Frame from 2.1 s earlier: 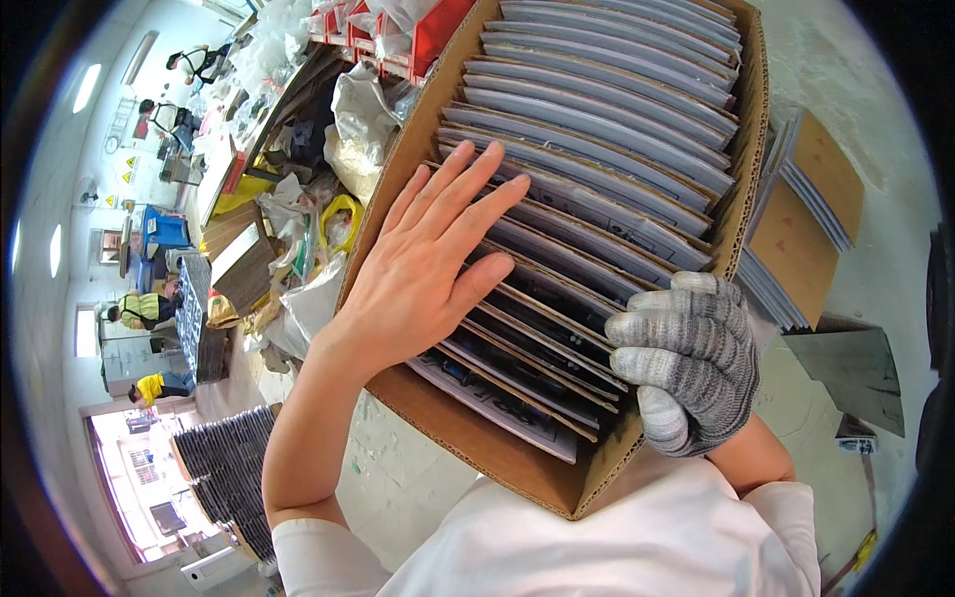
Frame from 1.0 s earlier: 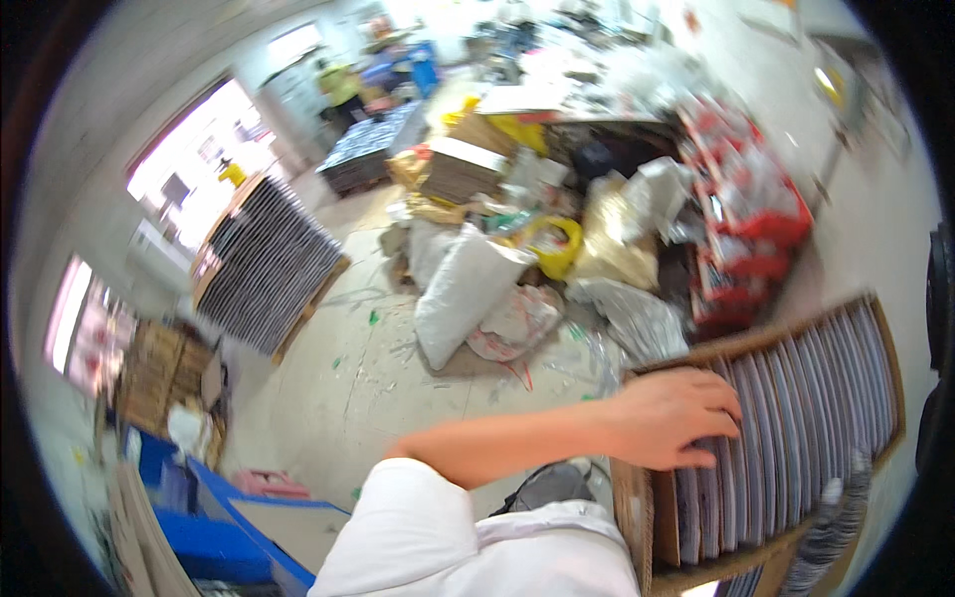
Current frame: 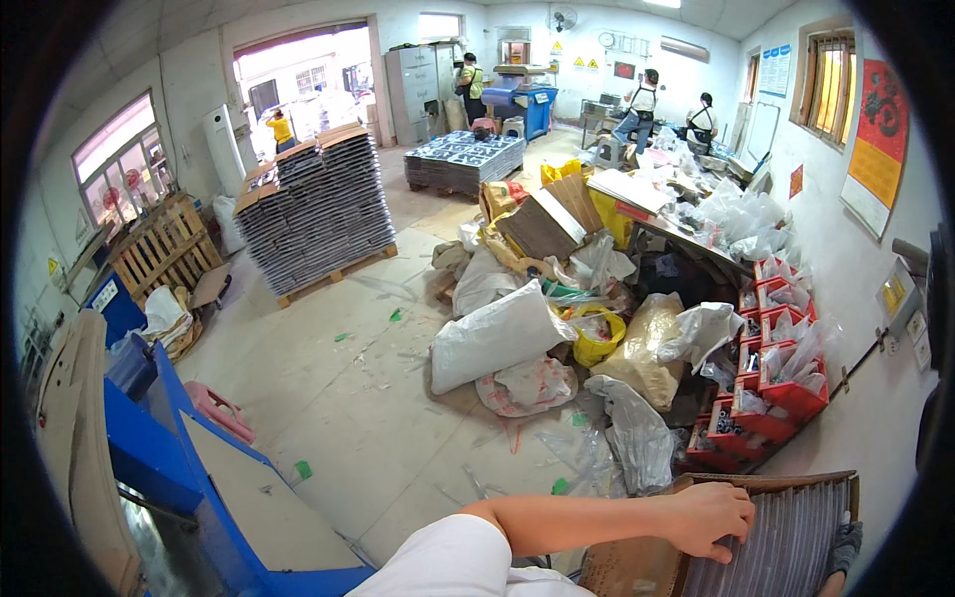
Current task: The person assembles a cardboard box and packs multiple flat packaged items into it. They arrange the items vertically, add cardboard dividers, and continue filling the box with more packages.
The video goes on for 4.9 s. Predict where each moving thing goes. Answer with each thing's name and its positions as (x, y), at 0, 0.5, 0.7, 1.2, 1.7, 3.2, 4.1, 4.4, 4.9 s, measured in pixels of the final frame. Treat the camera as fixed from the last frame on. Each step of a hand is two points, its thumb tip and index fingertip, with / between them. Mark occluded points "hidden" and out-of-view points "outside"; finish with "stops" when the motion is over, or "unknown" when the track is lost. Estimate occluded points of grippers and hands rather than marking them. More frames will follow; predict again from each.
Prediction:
left hand: (716, 562)/(732, 542) (723, 546)/(726, 533) (721, 545)/(730, 535) (719, 536)/(728, 530) (727, 538)/(727, 530) (719, 547)/(757, 514) (721, 542)/(737, 523) (722, 541)/(737, 523) (722, 534)/(740, 519)
right hand: (844, 521)/(848, 531) (828, 528)/(830, 533) (844, 518)/(825, 536) (841, 519)/(816, 541) (841, 526)/(825, 538) (840, 528)/(828, 544) (834, 532)/(827, 543) (835, 532)/(828, 542) (864, 524)/(867, 519)

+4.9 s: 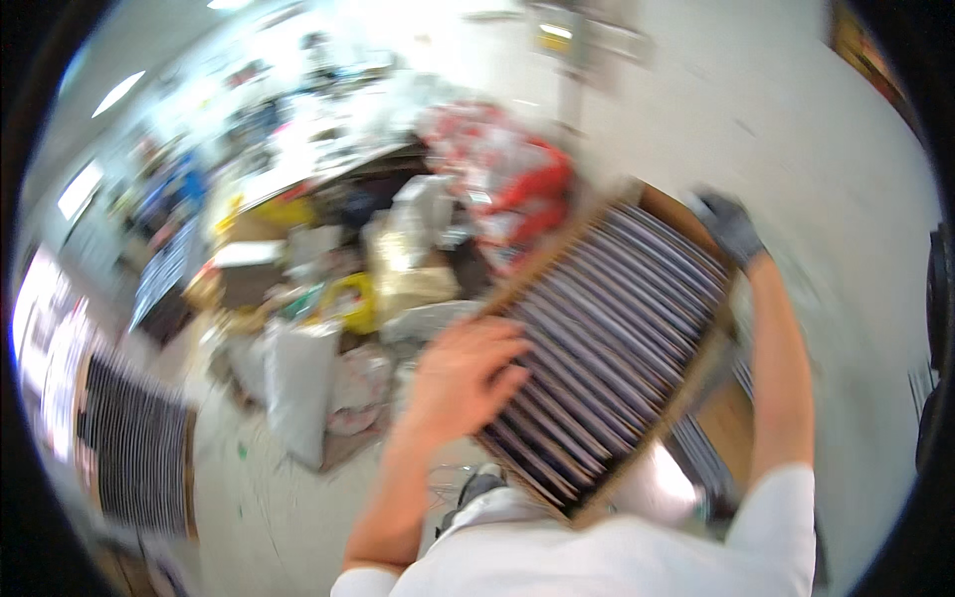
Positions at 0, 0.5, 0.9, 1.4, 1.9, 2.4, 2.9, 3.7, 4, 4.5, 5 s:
left hand: (519, 375)/(522, 347) (475, 356)/(483, 349) (413, 368)/(422, 355) (286, 568)/(277, 556) (204, 525)/(205, 522) (231, 555)/(238, 561) (143, 416)/(146, 418) (156, 361)/(158, 367) (160, 301)/(162, 306) (180, 250)/(182, 254) (183, 250)/(184, 253)
right hand: (695, 202)/(696, 195) (824, 359)/(810, 363) (809, 459)/(793, 452) (307, 474)/(315, 468) (396, 460)/(404, 465) (179, 399)/(185, 398) (234, 359)/(238, 363) (172, 269)/(176, 272) (202, 267)/(209, 269) (218, 232)/(221, 236) (219, 184)/(220, 184)

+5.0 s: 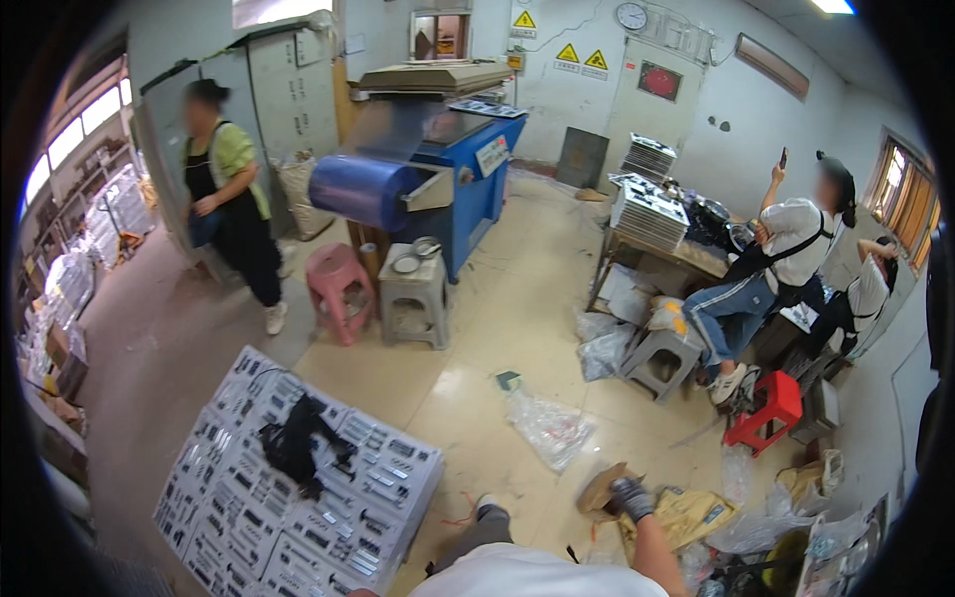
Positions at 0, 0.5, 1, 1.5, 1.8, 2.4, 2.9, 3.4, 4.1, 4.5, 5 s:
left hand: (377, 586)/(377, 585) (461, 364)/(459, 364) (420, 507)/(427, 512) (320, 420)/(325, 425) (244, 358)/(246, 362) (230, 298)/(232, 303) (251, 210)/(250, 212) (298, 192)/(299, 194) (334, 151)/(333, 155) (341, 96)/(337, 100) (352, 82)/(347, 85)
right hand: (611, 490)/(612, 487) (593, 445)/(594, 452) (501, 262)/(504, 263) (392, 301)/(396, 304) (360, 284)/(366, 287) (272, 201)/(271, 208) (316, 199)/(320, 206) (363, 221)/(369, 229) (373, 113)/(375, 114) (353, 93)/(353, 84) (352, 85)/(351, 82)

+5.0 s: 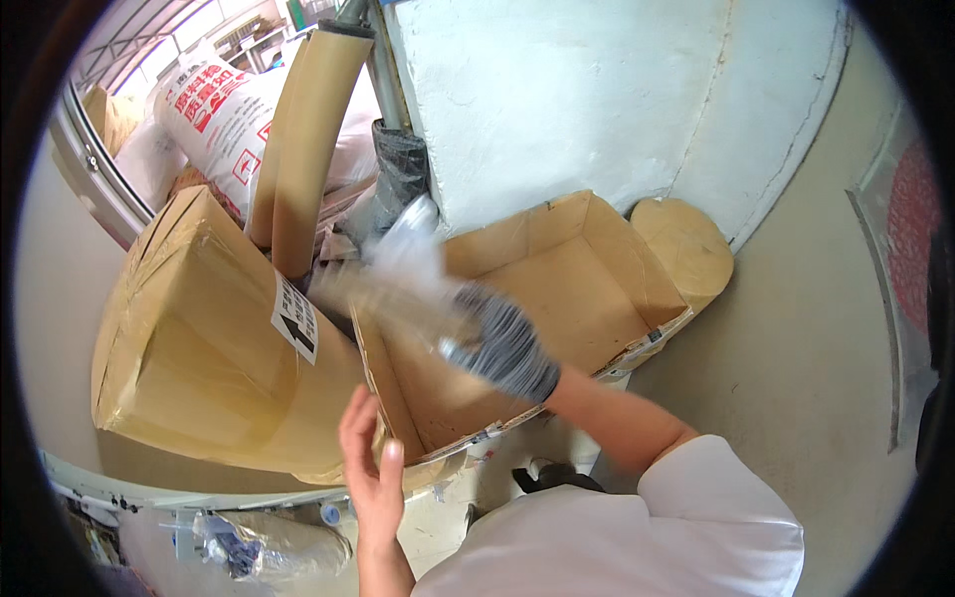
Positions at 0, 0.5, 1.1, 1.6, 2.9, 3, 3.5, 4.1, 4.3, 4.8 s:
shallow white cardboard box with brown interior: (519, 321) (517, 325) (516, 383) (430, 437) outside outside (171, 583) (139, 583) (135, 589) hidden
bundle of flat cards in clear plastic: (395, 291) (678, 122) (667, 229) (628, 288) hidden hidden hidden hidden hidden hidden
left hand: (396, 441)/(374, 399) (398, 424)/(389, 405) (415, 508)/(402, 488) outside outside outside unknown
right hand: (446, 350)/(456, 293) (687, 159)/(702, 136) (646, 257)/(641, 233) (619, 357)/(605, 336) outside outside/(144, 591) (129, 549)/(129, 544) unknown

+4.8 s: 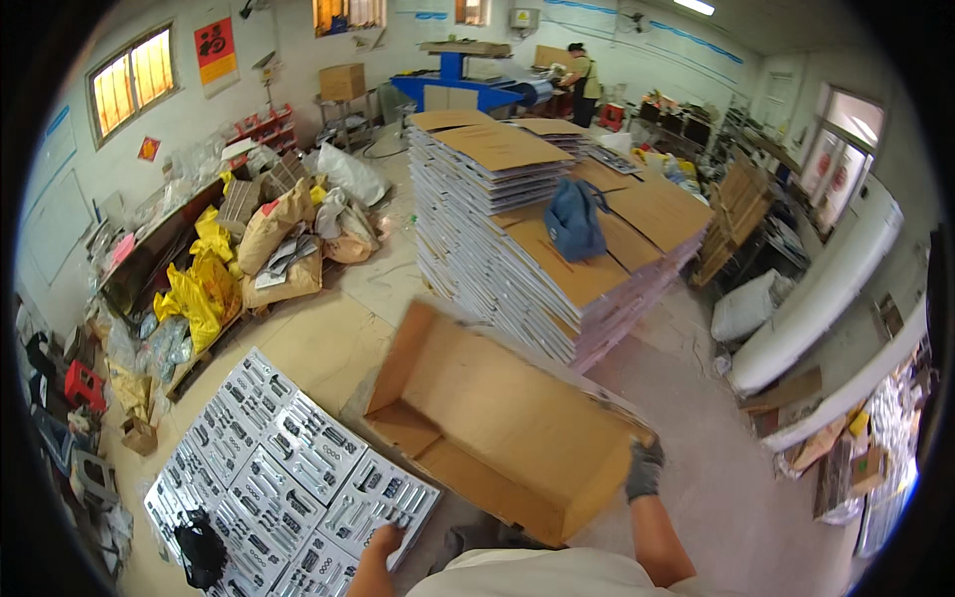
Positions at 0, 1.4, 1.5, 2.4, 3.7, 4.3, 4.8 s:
shallow white cardboard box with brown interior: (504, 422) (342, 173) (350, 167) (443, 130) (412, 77) (438, 78) (436, 82)
left hand: (401, 532)/(397, 535) (317, 286)/(320, 290) (319, 275)/(321, 279) (373, 180)/(374, 185) (392, 80)/(390, 80) (412, 80)/(415, 76) (409, 80)/(411, 78)
right hand: (631, 441)/(639, 429) (378, 155)/(385, 148) (388, 148)/(396, 142) (479, 126)/(480, 130) (428, 77)/(431, 78) stops

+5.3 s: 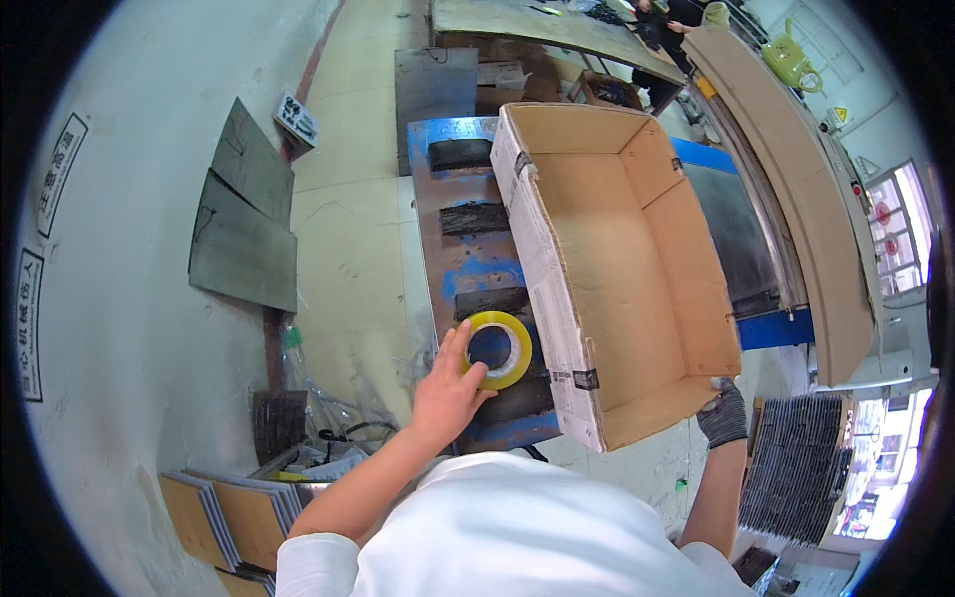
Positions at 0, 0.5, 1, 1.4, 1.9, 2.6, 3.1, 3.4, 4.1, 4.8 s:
shallow white cardboard box with brown interior: (612, 276) (610, 274) (614, 270) (602, 269) (553, 263) (555, 311) (409, 513) outside stops
yellow tape roll: (494, 349) (484, 346) (476, 348) (460, 303) (350, 136) (645, 217) hidden hidden hidden (651, 166)
stack of brown-backed flat packages: (254, 522) (254, 522) (254, 522) (254, 522) (254, 522) (254, 522) (254, 522) (269, 537) (293, 480) (590, 476)
left hand: (488, 394)/(481, 376) (483, 391)/(476, 373) (468, 391)/(466, 372) (448, 357)/(440, 330) (346, 175)/(335, 164) (635, 216)/(634, 212) (598, 479)/(607, 491) (295, 580)/(322, 587) (312, 503)/(350, 497) (646, 368)/(685, 375)
right hand: (714, 378)/(714, 372) (701, 377)/(695, 374) (699, 380)/(691, 372) (668, 423)/(684, 409) (634, 438)/(661, 412) (439, 493)/(447, 496) (254, 495)/(258, 478) (243, 506)/(260, 495) unknown

